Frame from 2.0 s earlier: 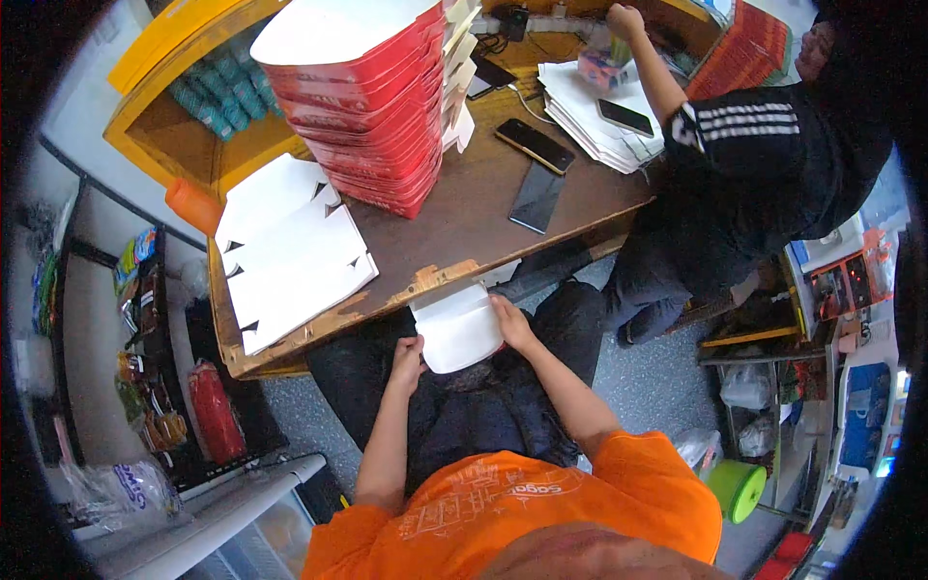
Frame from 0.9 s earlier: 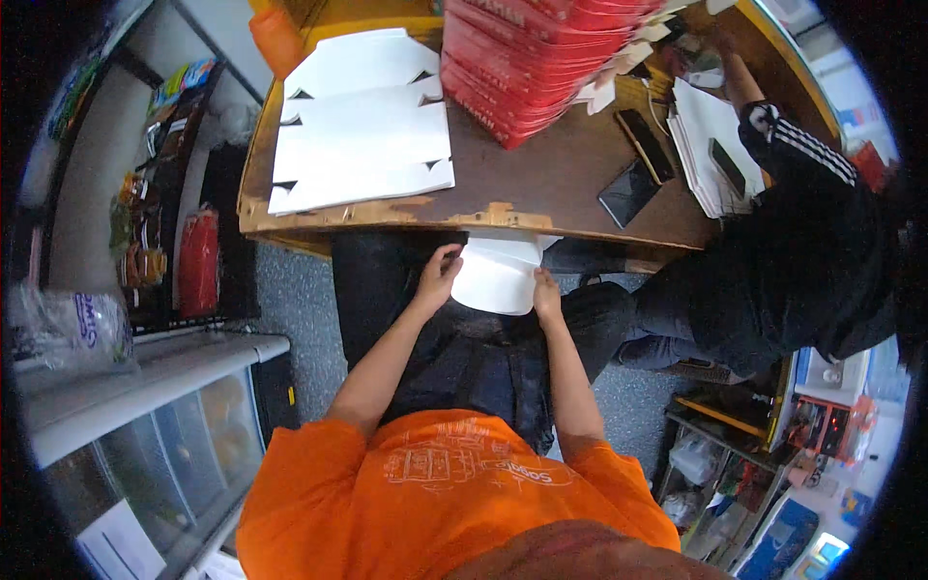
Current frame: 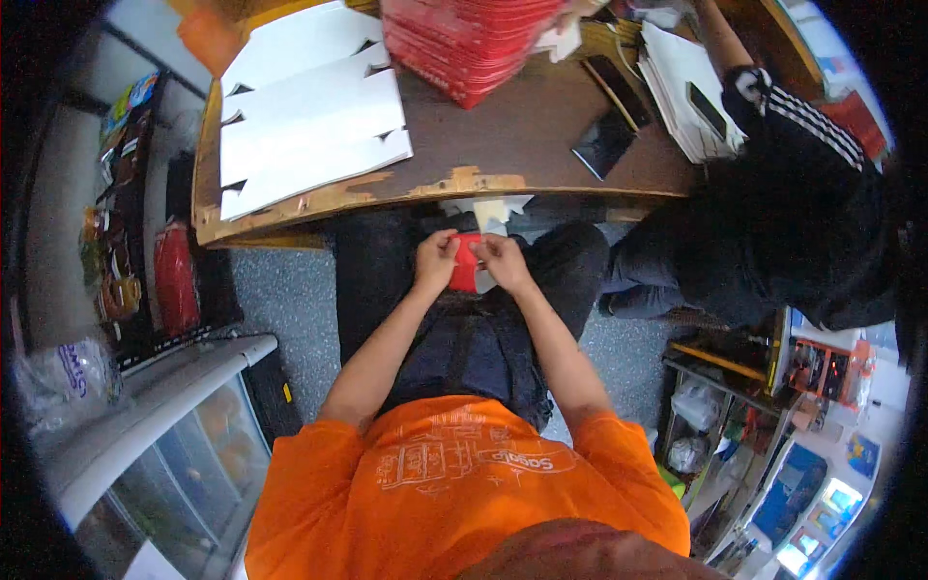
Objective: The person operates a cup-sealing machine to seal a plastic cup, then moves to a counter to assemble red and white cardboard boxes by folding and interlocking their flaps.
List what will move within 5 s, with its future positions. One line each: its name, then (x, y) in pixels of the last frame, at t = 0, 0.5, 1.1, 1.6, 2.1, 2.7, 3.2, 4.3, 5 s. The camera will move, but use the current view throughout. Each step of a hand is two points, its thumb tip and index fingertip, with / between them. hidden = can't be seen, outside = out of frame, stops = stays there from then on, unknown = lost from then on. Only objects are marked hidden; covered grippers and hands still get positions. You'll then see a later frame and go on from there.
red and white cardboard box: (471, 258) (461, 258) (454, 256) (457, 254) (453, 260) (466, 241) (466, 239) (449, 231) (441, 262)
left hand: (457, 237)/(456, 229) (445, 241)/(446, 234) (439, 236)/(440, 235) (444, 235)/(446, 228) (438, 238)/(437, 239) (444, 249)/(442, 246) (435, 245)/(433, 246) (422, 225)/(416, 219) (412, 241)/(418, 233)
right hand: (472, 246)/(470, 250) (460, 245)/(464, 248) (451, 245)/(462, 252) (452, 248)/(462, 252) (445, 254)/(447, 255) (457, 232)/(462, 241) (449, 239)/(457, 251) (462, 228)/(462, 227) (482, 234)/(481, 233)

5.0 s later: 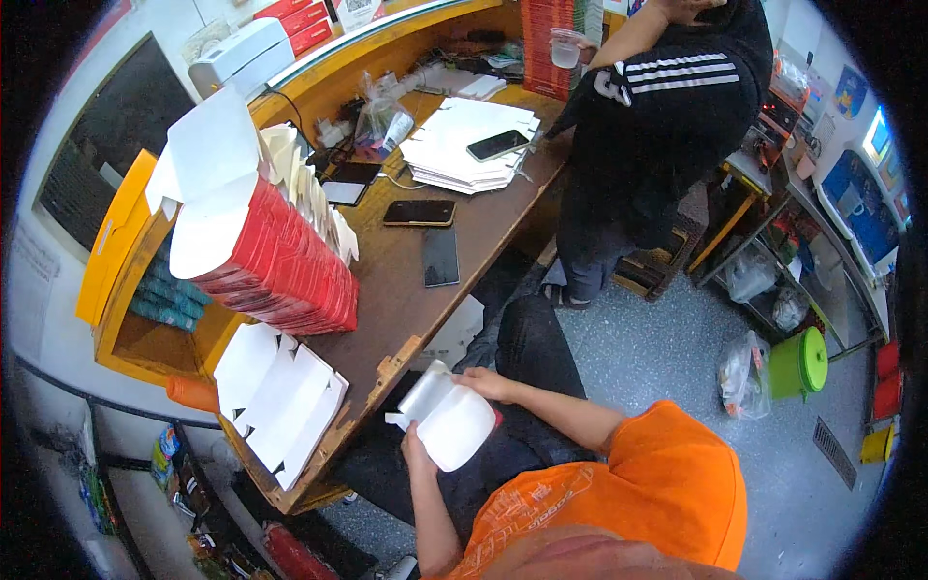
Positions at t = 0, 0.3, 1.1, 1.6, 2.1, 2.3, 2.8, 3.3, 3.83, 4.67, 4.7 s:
red and white cardboard box: (450, 418) (466, 440) (185, 222) (162, 254) (214, 208) (214, 207) (202, 195) (210, 185) stops
left hand: (419, 422)/(422, 414) (426, 426)/(432, 431) (223, 449)/(248, 441) (250, 258)/(220, 217) (238, 245)/(213, 251) (237, 241)/(212, 245) (222, 233)/(198, 237) (229, 219)/(215, 188) (234, 221)/(228, 184) (240, 232)/(245, 176) (239, 229)/(243, 173)
right hand: (453, 379)/(457, 377) (469, 406)/(459, 387) (237, 232)/(181, 170) (231, 251)/(204, 174) (263, 236)/(255, 209) (261, 230)/(263, 223) (249, 236)/(245, 226) (259, 238)/(246, 232) (281, 215)/(246, 220) (273, 216)/(248, 219) (273, 212)/(249, 216)

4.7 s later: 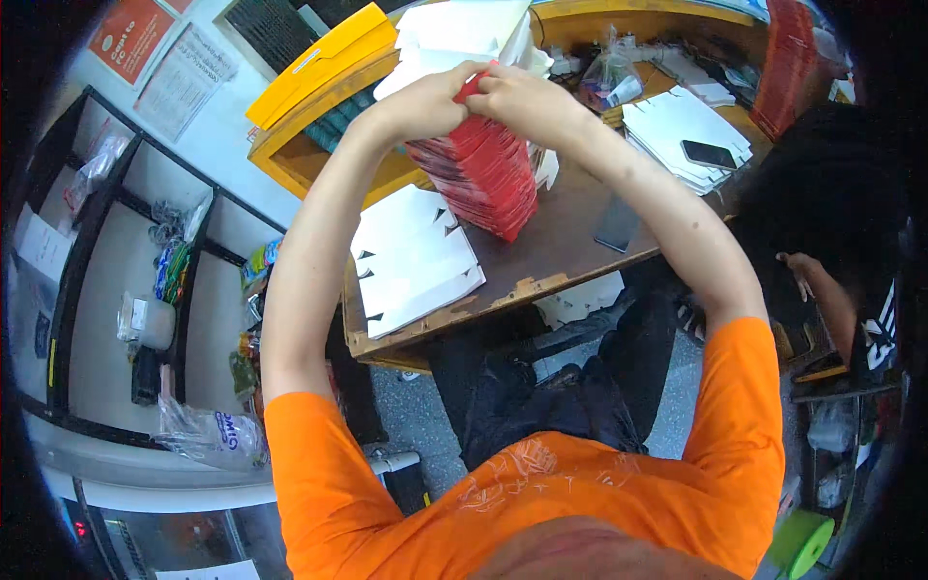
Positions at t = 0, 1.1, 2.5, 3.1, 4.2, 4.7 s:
red and white cardboard box: (445, 59) (434, 68) (439, 86) (462, 81) (457, 88) (456, 81)
left hand: (460, 105)/(480, 61) (472, 100)/(481, 55) (391, 81)/(392, 79) (405, 151)/(424, 147) (391, 131)/(418, 122) (398, 154)/(426, 142)
right hand: (497, 106)/(472, 99) (498, 79)/(493, 73) (492, 117)/(477, 89) (496, 148)/(537, 101) (533, 124)/(535, 94) (545, 153)/(557, 129)

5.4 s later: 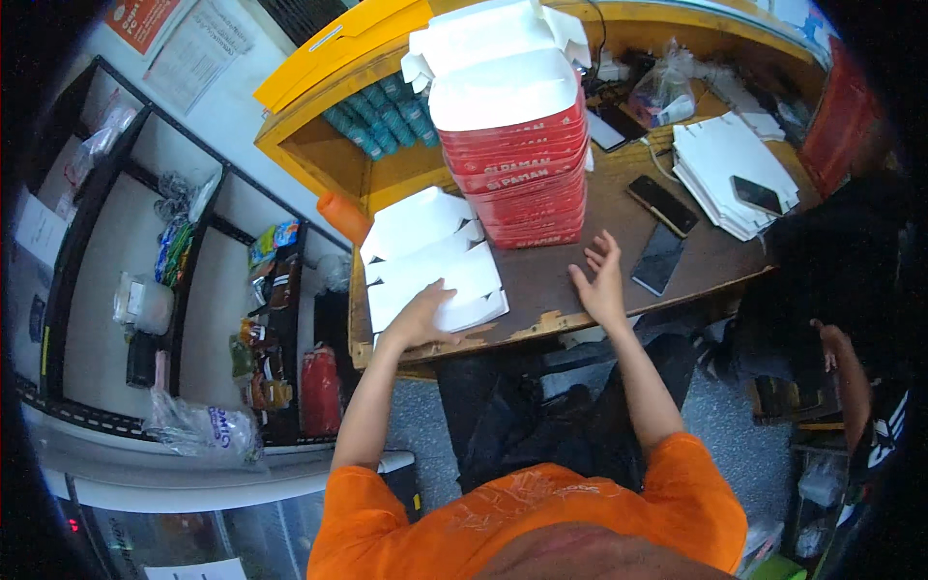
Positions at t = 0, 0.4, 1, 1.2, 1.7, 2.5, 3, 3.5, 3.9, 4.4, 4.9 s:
red and white cardboard box: (429, 264) (435, 279) (434, 273) (398, 261) (527, 429) (459, 414) (464, 382) (461, 376) (459, 380) (474, 393) (548, 427)
left hand: (457, 340)/(452, 291) (438, 292)/(432, 294) (402, 258)/(402, 259) (370, 303)/(371, 302) (538, 384)/(540, 411) (450, 388)/(462, 398) (461, 390)/(465, 400) (465, 385)/(465, 395) (467, 393)/(464, 403) (470, 381)/(480, 387) (541, 393)/(547, 393)
right hand: (573, 267)/(605, 232) (571, 372)/(571, 373) (470, 344)/(470, 315) (477, 368)/(481, 331) (553, 426)/(547, 397) (614, 274)/(610, 273) (546, 101)/(542, 85) (543, 86)/(544, 74) (545, 91)/(545, 72) (602, 140)/(600, 134) (568, 416)/(570, 405)

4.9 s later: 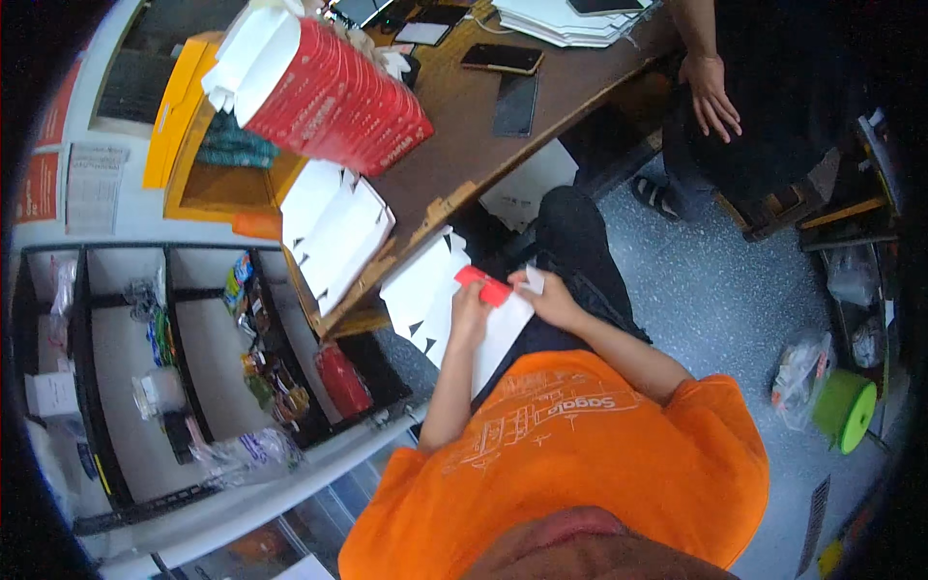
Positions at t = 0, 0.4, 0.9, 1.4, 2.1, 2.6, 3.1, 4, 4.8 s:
red and white cardboard box: (452, 304) (442, 334) (451, 321) (438, 327) (371, 363) (405, 357) (435, 388) (346, 263) (360, 236)
left hand: (480, 281)/(487, 279) (474, 308)/(479, 302) (508, 336)/(511, 315) (441, 347)/(443, 340) (384, 341)/(353, 337) (458, 376)/(398, 361) (463, 427)/(426, 395) (382, 334)/(345, 299) (388, 286)/(330, 259)
right hand: (514, 292)/(512, 281) (508, 304)/(506, 298) (501, 299)/(505, 293) (459, 323)/(455, 309) (406, 338)/(403, 334) (409, 353)/(400, 339) (433, 371)/(430, 363) (347, 271)/(338, 256) (378, 233)/(367, 223)

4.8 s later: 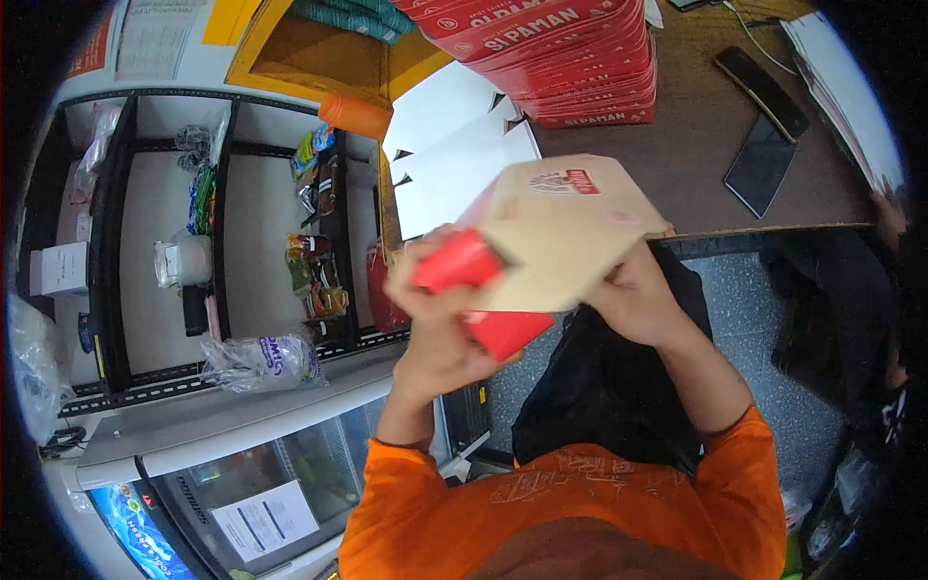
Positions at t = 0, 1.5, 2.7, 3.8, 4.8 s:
red and white cardboard box: (522, 254) (494, 239) (559, 243) (573, 261) (488, 383)
left hand: (525, 332)/(467, 284) (493, 254)/(484, 283) (516, 249)/(477, 220) (552, 264)/(523, 225) (425, 356)/(438, 330)
right hand: (553, 268)/(539, 236) (514, 249)/(505, 217) (630, 235)/(593, 211) (641, 233)/(599, 199) (495, 299)/(510, 306)

